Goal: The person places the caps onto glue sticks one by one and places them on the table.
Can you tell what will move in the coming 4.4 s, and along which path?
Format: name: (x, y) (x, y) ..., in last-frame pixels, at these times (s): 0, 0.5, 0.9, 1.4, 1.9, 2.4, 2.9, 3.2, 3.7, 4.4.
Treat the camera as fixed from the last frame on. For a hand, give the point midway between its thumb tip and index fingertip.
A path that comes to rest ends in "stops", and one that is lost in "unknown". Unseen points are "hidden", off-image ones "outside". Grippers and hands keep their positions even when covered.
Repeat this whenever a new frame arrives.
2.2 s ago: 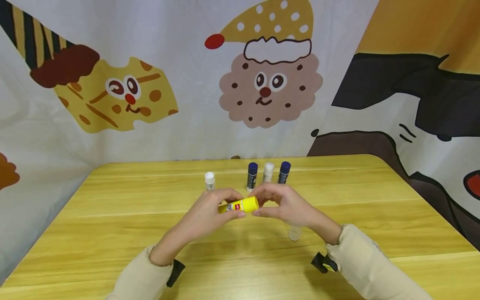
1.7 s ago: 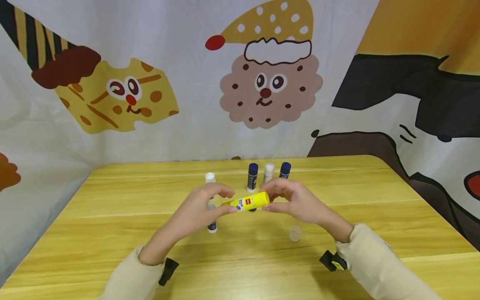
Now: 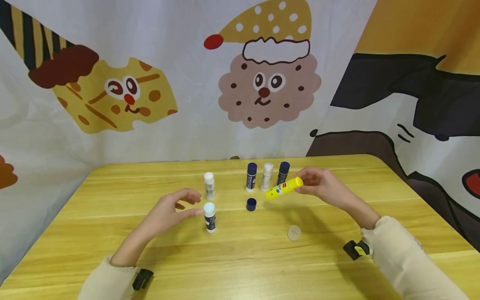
yellow glue stick: (284, 188) (290, 183) (294, 179) (301, 177) (300, 176) (297, 175) stops
left hand: (202, 205) (202, 206) (202, 208) (207, 209) (211, 209) (212, 211) stops
right hand: (296, 186) (301, 181) (305, 176) (308, 170) (306, 169) (302, 169) (301, 169) (301, 169) (306, 163) (289, 162)

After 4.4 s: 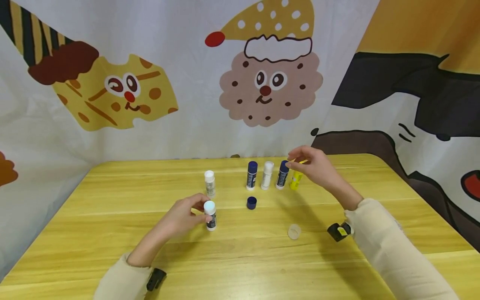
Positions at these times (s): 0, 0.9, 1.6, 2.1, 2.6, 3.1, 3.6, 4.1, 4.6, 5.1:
right hand: (290, 161) (264, 173) (255, 189) (253, 195) (252, 200) (252, 203) stops

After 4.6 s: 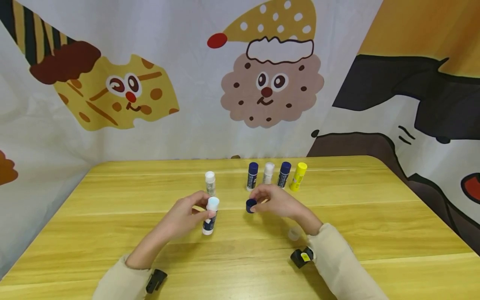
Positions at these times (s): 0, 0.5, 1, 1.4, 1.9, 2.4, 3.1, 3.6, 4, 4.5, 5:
dark blue glue stick: (211, 216) (213, 218) (215, 220) (216, 220) (219, 216) stops
dark blue cap: (251, 206) (251, 204) (249, 205) (247, 207) (245, 211) (244, 213) (241, 215) stops
left hand: (216, 208) (221, 210) (227, 212) (229, 213) (234, 219) (235, 222) stops
right hand: (251, 206) (250, 204) (248, 206) (244, 208) (241, 214) (242, 216) (243, 216) (243, 217) stops

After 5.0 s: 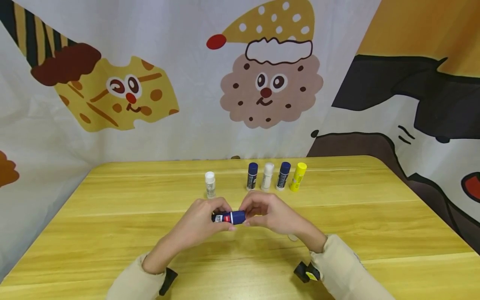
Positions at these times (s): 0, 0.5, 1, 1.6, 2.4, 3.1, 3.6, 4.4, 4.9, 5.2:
dark blue glue stick: (222, 218) (222, 217) (222, 215) (224, 214) (236, 210) (267, 200) (288, 193) (309, 185) (313, 179) (314, 177)
dark blue cap: (239, 217) (238, 215) (239, 214) (241, 213) (252, 204) (283, 193) (301, 184) (318, 175) (320, 170) (320, 168)
left hand: (235, 224) (235, 222) (236, 220) (238, 219) (236, 212) (221, 202) (213, 198) (205, 192) (203, 189) (204, 186)
right hand: (242, 220) (242, 219) (243, 216) (245, 215) (255, 207) (286, 194) (303, 185) (319, 173) (322, 168) (322, 166)

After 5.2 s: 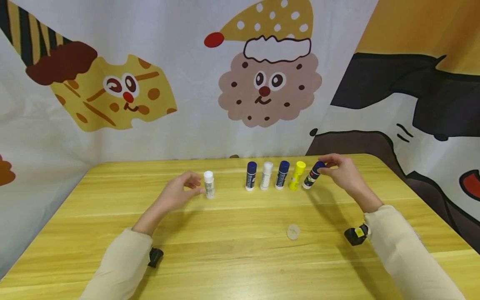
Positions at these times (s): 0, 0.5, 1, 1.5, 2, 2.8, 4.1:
right hand: (321, 165) (320, 164) (318, 163) (320, 164) (324, 169) (299, 202) (296, 234)

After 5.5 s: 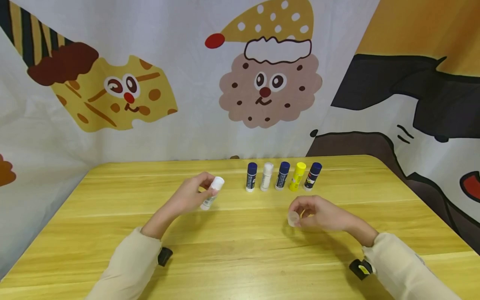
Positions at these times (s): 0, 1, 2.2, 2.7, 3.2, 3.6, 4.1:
white glue stick: (212, 193) (227, 202) (238, 214) stops
translucent cap: (293, 218) (269, 212) (259, 214) (257, 215) (255, 215) stops
left hand: (218, 188) (234, 203) (246, 218) stops
right hand: (294, 221) (268, 213) (257, 217) stops

